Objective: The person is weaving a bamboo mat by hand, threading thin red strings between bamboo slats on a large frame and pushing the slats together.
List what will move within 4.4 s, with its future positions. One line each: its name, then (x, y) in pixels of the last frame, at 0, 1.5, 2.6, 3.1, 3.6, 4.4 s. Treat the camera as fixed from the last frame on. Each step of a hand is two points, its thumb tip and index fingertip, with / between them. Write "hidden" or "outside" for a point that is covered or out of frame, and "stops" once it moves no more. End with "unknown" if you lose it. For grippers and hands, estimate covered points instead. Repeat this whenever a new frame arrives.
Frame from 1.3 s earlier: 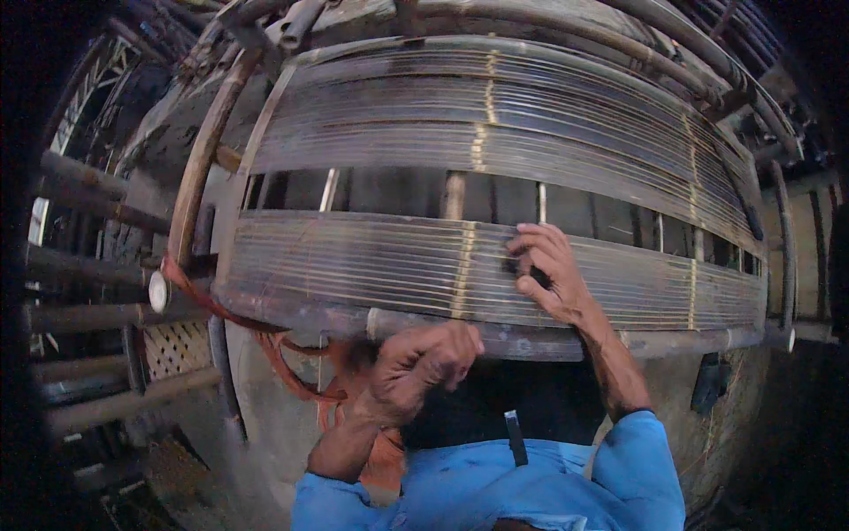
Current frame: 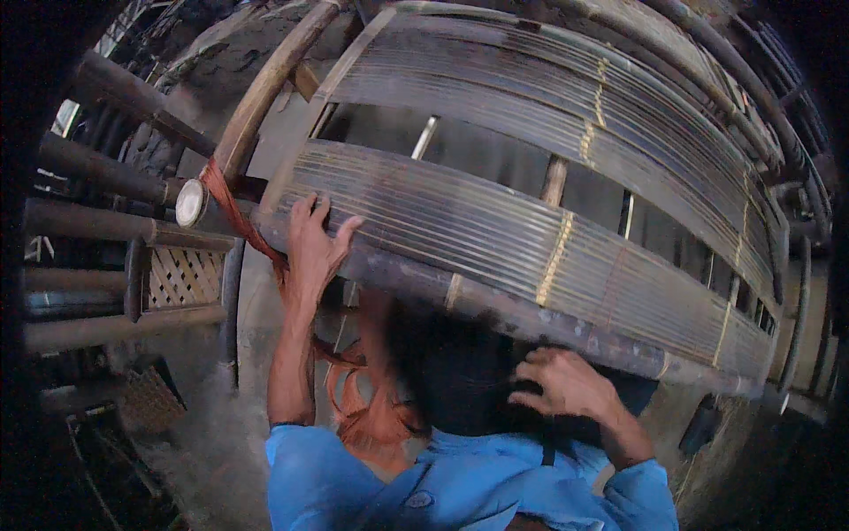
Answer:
thin red string: (375, 202) (395, 167) (354, 205) (344, 220) (365, 192) (372, 191)
left hand: (342, 208)/(324, 203) (394, 137)/(389, 124) (271, 260)/(274, 258) (258, 314)/(246, 309) (304, 210)/(303, 226) (261, 215)/(252, 215)
right hand: (514, 401)/(521, 380) (424, 145)/(430, 150) (440, 162)/(444, 164) (447, 174)/(462, 191) (450, 170)/(460, 182) (536, 150)/(544, 135)

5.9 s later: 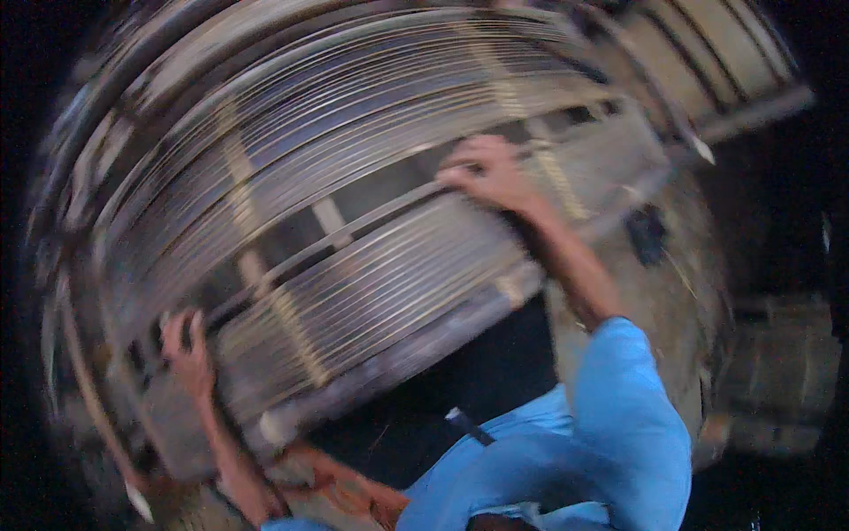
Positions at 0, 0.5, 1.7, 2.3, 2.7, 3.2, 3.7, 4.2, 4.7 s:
long thin bamboo slat: (275, 275) (302, 268) (313, 255) (301, 268) stops
thin red string: hidden (213, 379) (201, 369) (195, 332) (212, 310) (193, 332) (197, 395) (196, 398) (210, 368)
left hand: (202, 312)/(194, 307) (178, 331)/(173, 335) (191, 421)/(193, 423) (100, 401)/(96, 379) (193, 306)/(190, 296) (190, 343)/(157, 310) (192, 499)/(199, 498) (180, 502)/(195, 503) (169, 340)/(166, 344)
right hand: (459, 178)/(465, 175) (479, 183)/(494, 176) (362, 227)/(363, 203) (208, 294)/(211, 286) (206, 306)/(215, 296) (188, 332)/(188, 323) (218, 310)/(244, 302) (228, 304)/(240, 290) (258, 300)/(265, 283)

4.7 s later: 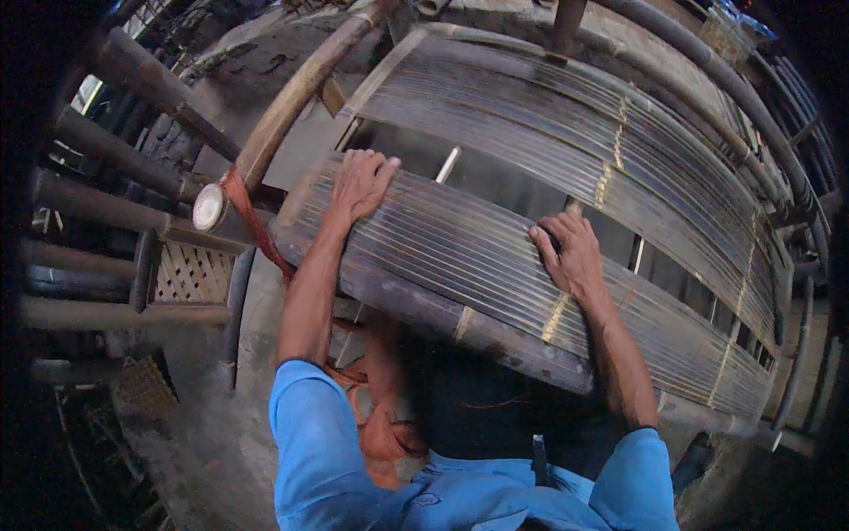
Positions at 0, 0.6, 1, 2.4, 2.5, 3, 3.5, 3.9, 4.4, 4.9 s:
thin red string: (627, 299) (627, 299) (621, 327) (628, 259) (629, 266) (609, 313) (620, 357) (597, 379) (543, 304) (651, 324)
left hand: (403, 162)/(386, 159) (364, 237)/(352, 238) (609, 356)/(592, 350) (631, 269)/(631, 257) (633, 273)/(633, 265) (526, 374)/(523, 378) (494, 502)/(474, 491) (501, 524)/(440, 517) (358, 355)/(369, 360) (669, 400)/(679, 363)
right hand: (539, 231)/(546, 225) (656, 265)/(661, 259) (668, 288)/(665, 298) (647, 264)/(639, 260) (649, 269)/(640, 265) (645, 279)/(644, 288) (642, 280)/(645, 287) (606, 315)/(619, 299) (636, 349)/(643, 333) (688, 380)/(689, 376)

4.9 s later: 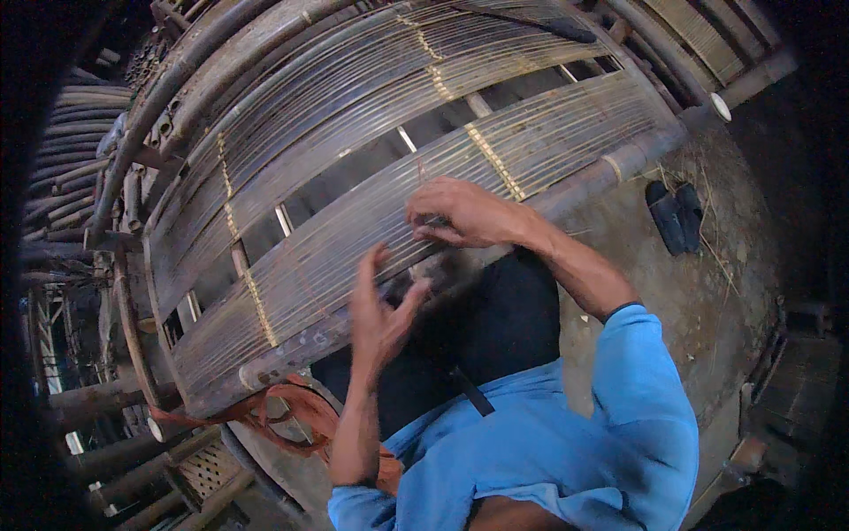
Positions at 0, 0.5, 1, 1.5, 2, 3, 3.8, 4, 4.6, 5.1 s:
thin red string: (422, 179) (349, 166) (394, 162) (409, 218) (419, 251) (396, 165) (417, 151) (410, 183) (391, 264) (400, 295)
left hand: (405, 280)/(367, 249) (283, 213)/(282, 225) (308, 219)/(311, 233) (243, 377)/(253, 379) (244, 408)/(263, 424) (338, 189)/(326, 197) (413, 159)/(411, 154) (405, 230)/(393, 244) (388, 497)/(370, 483) (381, 488)/(368, 488)
right hand: (428, 230)/(428, 225) (417, 128)/(425, 129) (417, 144)/(415, 142) (392, 297)/(394, 287) (420, 265)/(414, 244) (418, 130)/(422, 132) (422, 142)/(419, 142) (433, 135)/(434, 132) (436, 149)/(448, 144) (418, 266)/(436, 240)

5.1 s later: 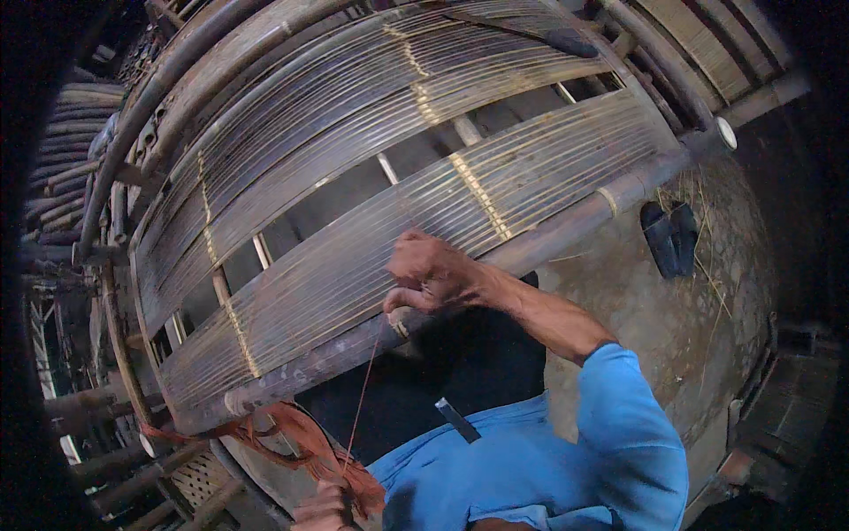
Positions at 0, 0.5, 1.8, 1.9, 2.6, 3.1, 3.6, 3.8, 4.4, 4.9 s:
long thin bamboo slat: hidden hidden hidden hidden hidden hidden hidden hidden (430, 124) (448, 125)
thin red string: (374, 345) (451, 233) stops
thin red string: hidden (622, 147) (481, 97) (465, 72) (557, 113) (584, 109) (645, 207) (635, 125) (579, 121) (651, 184)
left hand: outside/(344, 526) (314, 376)/(302, 373) (234, 129)/(231, 131) (323, 113)/(313, 114) (554, 107)/(555, 114) (585, 122)/(582, 114) (675, 346)/(677, 328) (657, 272)/(656, 235) (539, 162)/(508, 125) (450, 151)/(444, 131)
right hand: (397, 308)/(415, 282) (617, 173)/(633, 166) (565, 121)/(562, 114) (576, 109)/(572, 107) (571, 105)/(574, 109) (585, 102)/(581, 107) (579, 125)/(592, 141) (601, 102)/(590, 112) (586, 115)/(591, 133) (713, 236)/(702, 241)

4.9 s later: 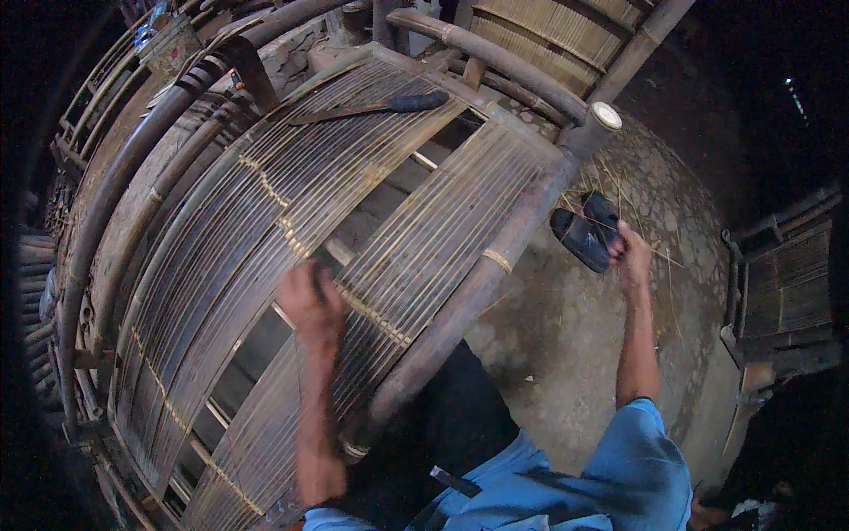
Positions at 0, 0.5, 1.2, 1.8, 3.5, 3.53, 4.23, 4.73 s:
long thin bamboo slat: (310, 254) (315, 246) (318, 282) (329, 279) (337, 257) stops
thin red string: (537, 203) hidden hidden (473, 190) (403, 171) (414, 175) (419, 150) (458, 183)
left hand: (323, 277)/(310, 262) (228, 365)/(222, 354) (233, 406)/(229, 393) (230, 405)/(232, 408) (407, 175)/(409, 173) (409, 174)/(412, 172) (395, 157)/(397, 150) (437, 178)/(426, 142)
right hand: (619, 224)/(611, 232) (464, 202)/(473, 171) (371, 224)/(383, 207) (483, 199)/(492, 192) (406, 153)/(422, 170) (407, 153)/(422, 170) (425, 127)/(437, 142) (486, 171)/(483, 178)

